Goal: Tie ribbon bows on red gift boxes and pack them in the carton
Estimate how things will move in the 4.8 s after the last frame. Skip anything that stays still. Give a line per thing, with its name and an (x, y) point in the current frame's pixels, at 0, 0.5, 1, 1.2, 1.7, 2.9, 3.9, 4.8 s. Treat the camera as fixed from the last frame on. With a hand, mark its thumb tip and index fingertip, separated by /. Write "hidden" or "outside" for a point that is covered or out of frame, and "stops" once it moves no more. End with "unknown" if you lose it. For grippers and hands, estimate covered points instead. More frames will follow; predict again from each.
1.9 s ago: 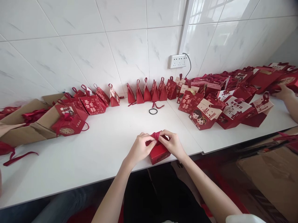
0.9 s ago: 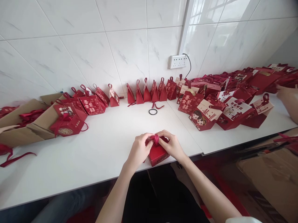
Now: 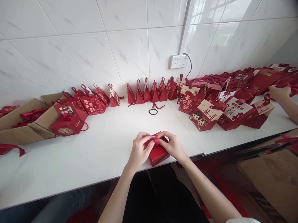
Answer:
left hand: (153, 140)/(156, 138) (150, 139)/(151, 140) (154, 133)/(156, 136) (152, 135)/(155, 137) (156, 141)/(157, 144) (153, 140)/(153, 152) (146, 146)/(147, 154) (150, 139)/(153, 140)
right hand: (156, 139)/(156, 140) (156, 138)/(155, 139) (156, 139)/(154, 144) (155, 139)/(154, 143) (157, 139)/(156, 140) (161, 142)/(160, 144) (165, 137)/(166, 142) (163, 147)/(163, 149)

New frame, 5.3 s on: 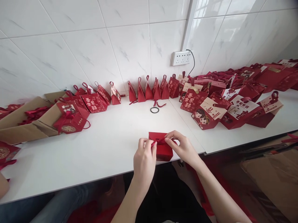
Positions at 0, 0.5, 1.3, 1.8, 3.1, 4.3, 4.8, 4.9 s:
red gift box with ribbon: (161, 147) (160, 146) (161, 146) (161, 147) (162, 149) (161, 153) stops
left hand: (154, 143)/(154, 145) (151, 138)/(149, 147) (146, 143)/(142, 150) (128, 138)/(124, 134) (149, 143)/(145, 151) (157, 136)/(162, 140) (156, 142)/(158, 144) (158, 144)/(159, 145)
right hand: (166, 138)/(166, 142) (168, 135)/(169, 142) (181, 135)/(183, 141) (210, 129)/(204, 132) (174, 141)/(175, 149) (161, 143)/(158, 149) (160, 140)/(158, 142) (160, 140)/(158, 141)

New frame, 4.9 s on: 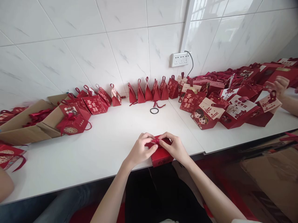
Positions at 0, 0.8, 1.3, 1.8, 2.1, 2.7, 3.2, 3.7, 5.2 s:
left hand: (157, 144)/(159, 144) (157, 138)/(162, 146) (157, 140)/(162, 147) (156, 141)/(160, 149) (152, 145)/(154, 149) (154, 145)/(153, 153) (156, 143)/(154, 153) (156, 148)/(154, 154) (154, 147)/(150, 154)
right hand: (159, 140)/(158, 141) (162, 138)/(160, 140) (167, 143)/(164, 143) (168, 139)/(166, 142) (175, 138)/(169, 141) (174, 140)/(182, 153) (168, 147)/(175, 155) (171, 149)/(176, 150) (176, 148)/(183, 157)

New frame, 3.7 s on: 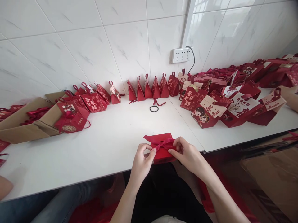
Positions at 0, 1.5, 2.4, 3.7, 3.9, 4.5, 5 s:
red gift box with ribbon: (162, 148) (163, 148) (161, 146) (159, 141) (159, 141) (151, 141) (150, 142)
left hand: (155, 148)/(153, 153) (153, 146)/(148, 154) (153, 144)/(148, 152) (146, 137)/(141, 129) (141, 131)/(137, 126) (138, 133)/(138, 133) (141, 148)/(141, 150)
right hand: (170, 149)/(175, 150) (176, 147)/(182, 156) (167, 143)/(175, 153) (187, 146)/(192, 159) (185, 139)/(187, 150) (166, 150)/(168, 154) (162, 152)/(158, 143)

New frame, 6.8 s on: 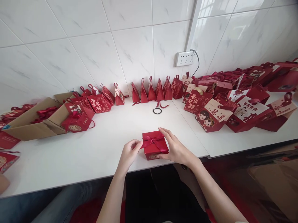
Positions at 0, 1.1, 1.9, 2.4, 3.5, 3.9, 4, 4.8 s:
red gift box with ribbon: (155, 145) (156, 145) (157, 147) (156, 148) (160, 169) hidden hidden (172, 162)
left hand: (142, 140)/(141, 148) (148, 135)/(145, 138) (148, 138)/(145, 143) (145, 141)/(144, 146) (169, 165)/(177, 166) (163, 200)/(156, 173) (133, 169)/(134, 132) (155, 146)/(151, 127)
right hand: (157, 155)/(158, 127) (162, 134)/(165, 139) (163, 136)/(167, 143) (165, 137)/(168, 145) (163, 164)/(187, 133) (171, 170)/(205, 139) (172, 172)/(205, 139) (167, 163)/(176, 125)

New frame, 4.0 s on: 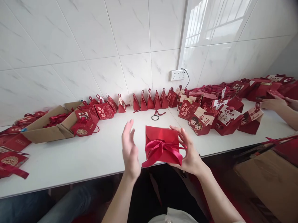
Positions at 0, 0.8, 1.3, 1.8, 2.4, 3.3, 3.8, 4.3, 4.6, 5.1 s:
red gift box with ribbon: (162, 146) (160, 143) (158, 150) (158, 152) (159, 152) (181, 146) (269, 168) hidden hidden outside
left hand: (137, 147)/(138, 126) (152, 141)/(149, 128) (151, 142)/(151, 144) (149, 144)/(148, 150) (151, 145)/(151, 148) (166, 139)/(164, 143) (208, 154)/(204, 156) (201, 143)/(200, 138) (281, 153)/(297, 145) outside
right hand: (164, 158)/(181, 129) (162, 157)/(168, 126) (168, 142)/(167, 142) (166, 140)/(170, 147) (165, 166)/(166, 136) (183, 162)/(207, 133) (267, 189)/outside unknown

